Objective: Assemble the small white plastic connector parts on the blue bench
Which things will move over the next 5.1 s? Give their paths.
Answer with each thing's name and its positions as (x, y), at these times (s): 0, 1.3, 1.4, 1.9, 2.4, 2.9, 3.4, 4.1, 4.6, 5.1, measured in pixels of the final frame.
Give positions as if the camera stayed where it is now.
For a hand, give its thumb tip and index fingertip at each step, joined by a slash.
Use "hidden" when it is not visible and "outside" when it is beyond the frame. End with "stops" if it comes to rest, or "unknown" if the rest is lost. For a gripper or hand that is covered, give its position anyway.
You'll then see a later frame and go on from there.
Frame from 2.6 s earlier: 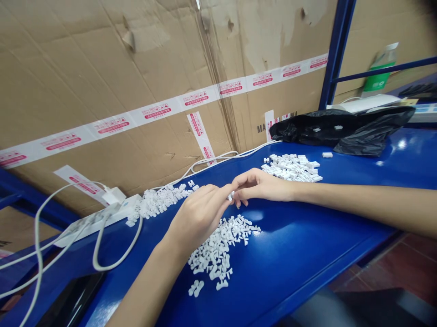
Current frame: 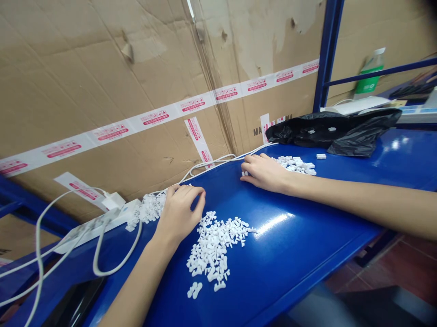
white plastic connector housing: (245, 173) (228, 196) (227, 195) (226, 192) (224, 192) stops
left hand: (203, 193)/(206, 196) (219, 201)/(221, 210) (219, 200)/(221, 210) (223, 199)/(224, 212) (220, 196)/(224, 207) (220, 194)/(224, 206) (221, 195)/(222, 211) (218, 195)/(222, 211) (220, 197)/(221, 211) (221, 195)/(223, 193)
right hand: (242, 177)/(245, 173) (230, 201)/(228, 198) (229, 200)/(228, 196) (226, 200)/(230, 194) (227, 201)/(232, 193) (227, 199)/(231, 193) (226, 200)/(229, 196) (226, 201)/(228, 199) (226, 199)/(230, 200) (225, 197)/(221, 188)

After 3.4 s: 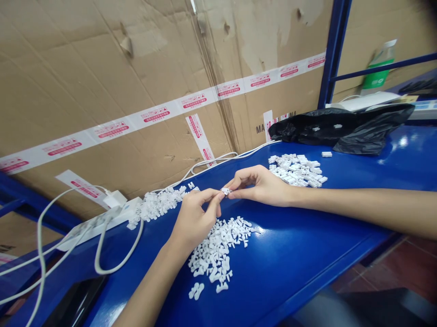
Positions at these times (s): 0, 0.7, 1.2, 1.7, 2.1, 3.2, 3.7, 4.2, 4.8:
white plastic connector housing: (226, 191) (226, 192) (225, 193) (224, 190) (208, 187) (222, 193) (222, 193) (223, 193) (228, 197)
left hand: (223, 194)/(224, 211) (220, 194)/(224, 210) (221, 196)/(223, 210) (223, 194)/(224, 192) (210, 190)/(209, 191) (223, 197)/(222, 196) (224, 198)/(224, 198) (225, 197)/(225, 198) (226, 203)/(229, 199)
right hand: (229, 199)/(231, 195) (228, 200)/(231, 198) (228, 198)/(233, 199) (227, 196)/(223, 186) (238, 223)/(232, 221) (229, 198)/(229, 198) (230, 198)/(229, 200) (231, 197)/(230, 199) (233, 203)/(232, 203)

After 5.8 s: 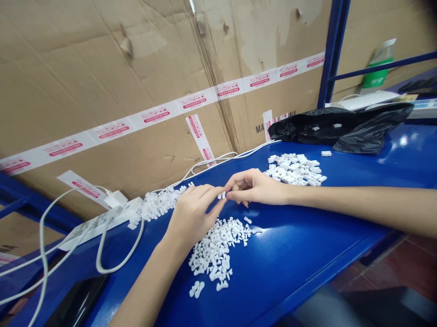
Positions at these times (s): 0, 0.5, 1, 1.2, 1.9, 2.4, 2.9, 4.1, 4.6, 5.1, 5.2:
white plastic connector housing: (222, 195) (165, 196) hidden hidden hidden hidden hidden hidden hidden hidden hidden
left hand: (224, 199)/(226, 193) (173, 191)/(168, 194) (191, 188)/(191, 190) (211, 191)/(211, 195) (220, 197)/(220, 201) (220, 218)/(227, 212) (223, 214)/(221, 205) (222, 199)/(224, 194) (232, 202)/(225, 199) stops
right hand: (226, 200)/(226, 198) (244, 174)/(248, 166) (248, 172)/(247, 174) (249, 171)/(255, 168) (247, 172)/(248, 175) (230, 201)/(227, 199) (234, 206)/(230, 202) (232, 210)/(229, 201) stops

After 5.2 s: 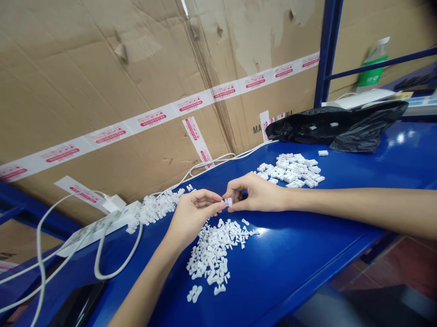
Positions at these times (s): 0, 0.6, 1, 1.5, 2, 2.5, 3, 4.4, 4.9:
white plastic connector housing: (228, 202) (228, 201) (228, 201) (228, 201) (228, 201) (228, 201) (226, 197) (209, 190) (212, 192)
left hand: (228, 206)/(222, 202) (227, 205)/(223, 201) (228, 204)/(222, 201) (228, 204)/(224, 202) (228, 204)/(223, 201) (229, 204)/(225, 202) (227, 199)/(224, 195) (217, 190)/(207, 198) (217, 193)/(208, 199)
right hand: (228, 213)/(228, 205) (228, 213)/(228, 204) (229, 212)/(228, 205) (229, 210)/(228, 205) (229, 210)/(227, 205) (229, 210)/(226, 206) (227, 204)/(222, 201) (249, 233)/(244, 226) (245, 225)/(239, 217)

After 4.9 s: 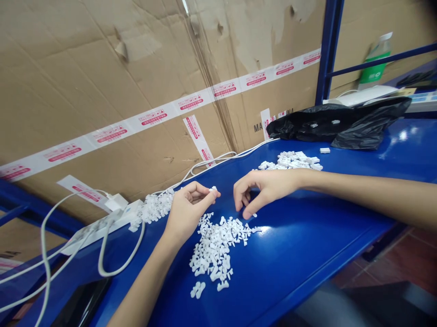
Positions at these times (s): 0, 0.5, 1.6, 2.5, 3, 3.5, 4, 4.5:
white plastic connector housing: (214, 190) (215, 191) (222, 192) (220, 191) (221, 190) (221, 191) stops
left hand: (219, 191)/(210, 197) (221, 192)/(212, 199) (228, 194)/(220, 199) (228, 193)/(222, 197) (225, 192)/(222, 196) (226, 193)/(221, 196) (231, 198)/(222, 198) (232, 201)/(223, 197)
right hand: (247, 222)/(241, 215) (243, 210)/(240, 209) (228, 194)/(224, 193) (231, 190)/(227, 196) (231, 189)/(229, 198) (230, 192)/(228, 197) (229, 193)/(227, 198) (229, 197)/(220, 192)

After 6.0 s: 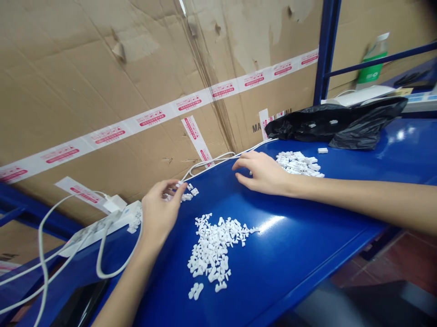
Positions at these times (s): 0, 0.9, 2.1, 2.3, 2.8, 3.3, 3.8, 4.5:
white plastic connector housing: hidden hidden (234, 189) (232, 192) (229, 193) (225, 193) (225, 192) (225, 196)
left hand: (187, 183)/(182, 184) (186, 195)/(177, 190) (215, 214)/(214, 214) (215, 207)/(214, 212) (221, 196)/(217, 197) (226, 199)/(219, 195) stops
right hand: (238, 175)/(235, 173) (249, 171)/(258, 173) (233, 195)/(224, 193) (231, 203)/(224, 195) (231, 203)/(222, 197) (229, 202)/(219, 196) (229, 201)/(220, 198) (229, 202)/(218, 200)

